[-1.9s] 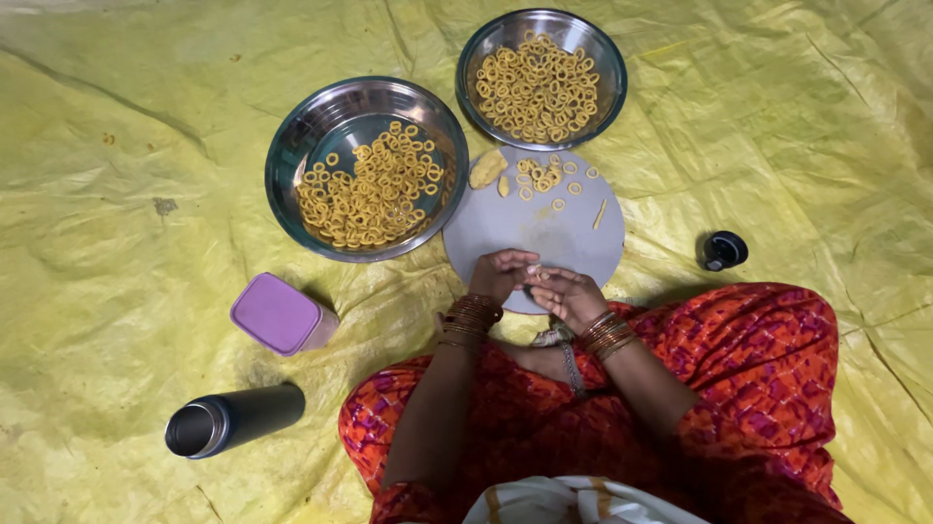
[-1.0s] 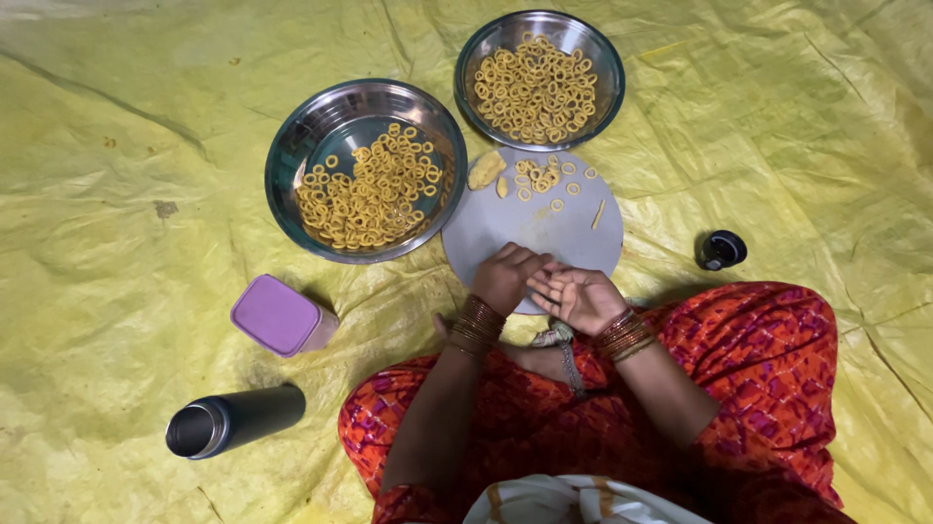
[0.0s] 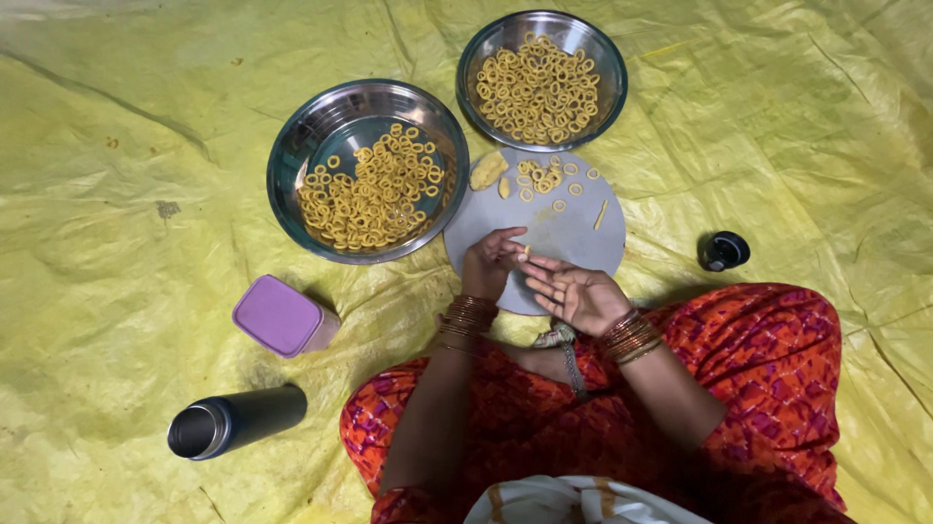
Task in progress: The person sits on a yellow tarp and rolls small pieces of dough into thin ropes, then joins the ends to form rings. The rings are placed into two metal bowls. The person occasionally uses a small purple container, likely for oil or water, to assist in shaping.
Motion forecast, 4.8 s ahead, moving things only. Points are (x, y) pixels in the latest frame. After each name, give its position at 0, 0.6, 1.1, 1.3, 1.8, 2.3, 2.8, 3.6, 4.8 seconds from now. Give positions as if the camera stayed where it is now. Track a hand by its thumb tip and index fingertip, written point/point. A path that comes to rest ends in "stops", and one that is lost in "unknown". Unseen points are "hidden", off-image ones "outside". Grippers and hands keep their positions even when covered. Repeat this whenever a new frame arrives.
small dough ring: (525, 252) (530, 257) (531, 263) (531, 262) (534, 171) (524, 244) (523, 237) (521, 226) hidden
thin dough rope: (601, 215) (601, 215) (601, 215) (601, 215) (576, 225) (552, 234) (530, 242) (513, 265) (521, 252)
left hand: (522, 257)/(523, 231) (527, 261)/(526, 235) (527, 265)/(526, 238) (521, 253)/(517, 236) (500, 253)/(495, 242) (482, 252)/(490, 243) (500, 246)/(503, 243) (471, 224)/(501, 242) (492, 240)/(481, 240)
right hand: (556, 273)/(532, 259) (547, 265)/(540, 262) (545, 268)/(540, 264) (542, 267)/(537, 262) (541, 171)/(535, 165) (601, 210)/(592, 198) (538, 239)/(533, 230) (531, 225)/(529, 223) (534, 257)/(532, 236)

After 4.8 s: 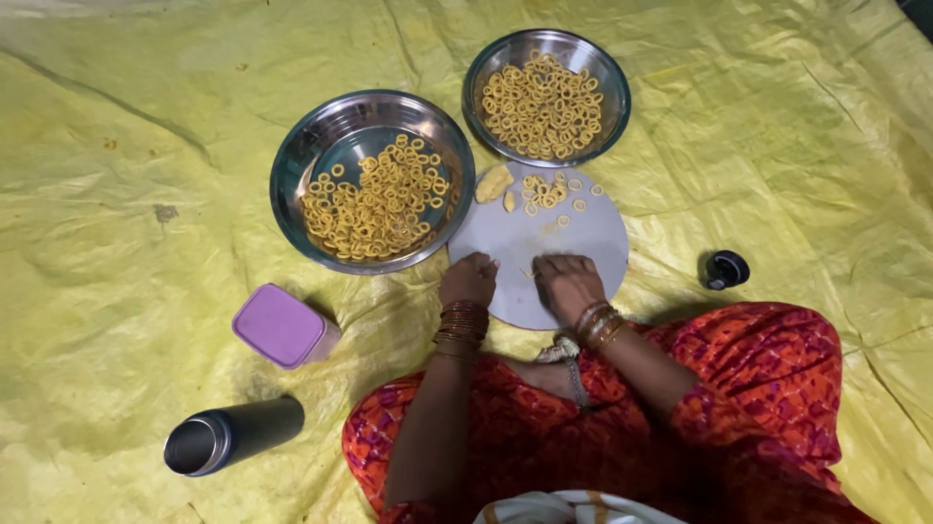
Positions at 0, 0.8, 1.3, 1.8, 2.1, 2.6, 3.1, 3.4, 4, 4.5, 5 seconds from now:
thin dough rope: (529, 275) (526, 262) (524, 253) (538, 282) (540, 281) (543, 280) (542, 276) (535, 270) (520, 257) (527, 262) (534, 267)
left hand: (498, 261)/(487, 260) (492, 264)/(484, 257) (491, 266)/(482, 258) (487, 263)/(477, 256) (486, 261)/(477, 255) (488, 259)/(479, 251) (487, 261)/(477, 253) (482, 263)/(472, 258) stops
right hand: (541, 279)/(539, 258) (503, 280)/(529, 233) (508, 277)/(536, 234) (531, 318)/(552, 274) (509, 325)/(520, 271) (514, 340)/(530, 283) (507, 331)/(525, 277) (499, 268)/(521, 224) (505, 285)/(529, 239) (509, 296)/(531, 253) (521, 301)/(540, 260)

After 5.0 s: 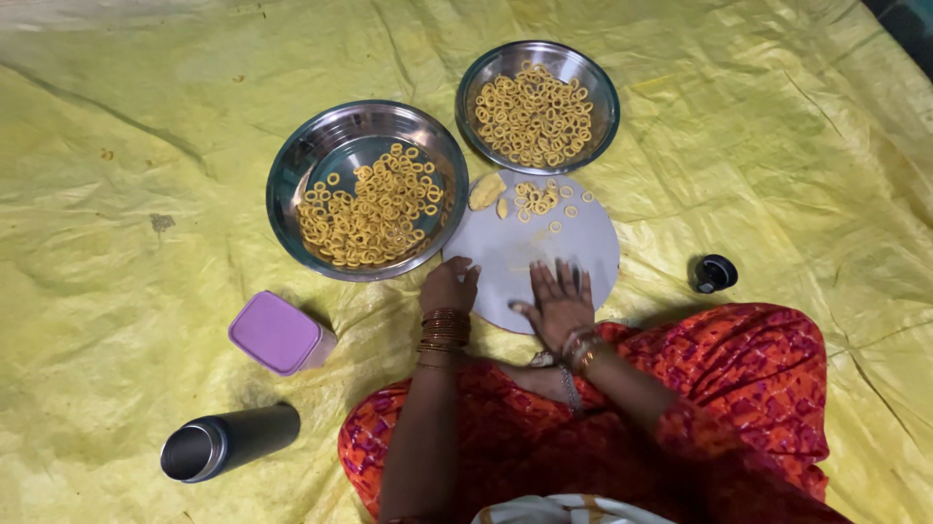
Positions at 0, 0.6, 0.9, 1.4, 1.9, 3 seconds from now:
thin dough rope: (528, 268) (527, 271) (528, 270) (534, 279) (535, 285) (542, 281)
left hand: (477, 269)/(467, 263) (478, 272)/(468, 266) (481, 274)/(472, 267) (505, 309)/(491, 297) (502, 294)/(496, 273) (534, 288)/(533, 274)
right hand: (516, 302)/(534, 262) (516, 304)/(536, 265) (511, 303)/(532, 264) (525, 322)/(537, 279) (554, 288)/(551, 273) (552, 289)/(545, 286)

